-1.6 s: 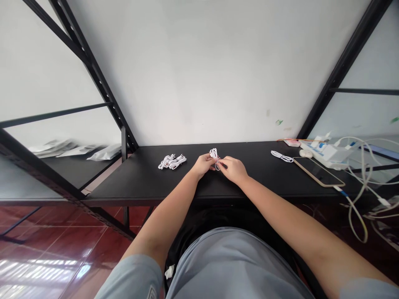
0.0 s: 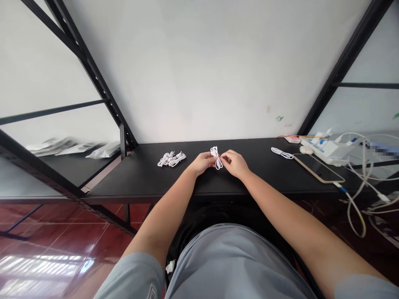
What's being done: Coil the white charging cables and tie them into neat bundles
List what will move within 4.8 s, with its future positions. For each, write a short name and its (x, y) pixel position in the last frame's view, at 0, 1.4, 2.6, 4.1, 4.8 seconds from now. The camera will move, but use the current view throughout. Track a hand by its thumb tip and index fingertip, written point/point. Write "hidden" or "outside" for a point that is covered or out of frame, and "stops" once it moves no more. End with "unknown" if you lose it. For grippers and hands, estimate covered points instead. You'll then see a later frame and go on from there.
white coiled charging cable: (216, 158) (207, 154) (176, 154) stops
white coiled charging cable: (282, 153) (282, 153) (282, 153) (279, 152) (229, 152)
left hand: (219, 158)/(220, 156) (210, 157)/(206, 157) (207, 160)/(204, 155) (212, 163)/(209, 157) (212, 161)/(209, 157)
right hand: (222, 159)/(221, 161) (223, 161)/(222, 163) (232, 158)/(232, 152) (275, 153)/(279, 152) (231, 155)/(231, 151)

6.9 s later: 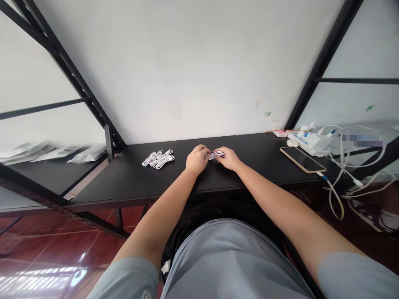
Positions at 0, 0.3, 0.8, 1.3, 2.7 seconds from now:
left hand: (209, 154)/(211, 154) (211, 155)/(212, 155) (211, 156)/(211, 158) (207, 156)/(207, 158) (210, 161)/(208, 163)
right hand: (216, 157)/(212, 154) (217, 155)/(213, 153) (218, 154)/(211, 153) (214, 155)/(208, 155) (218, 149)/(218, 149)

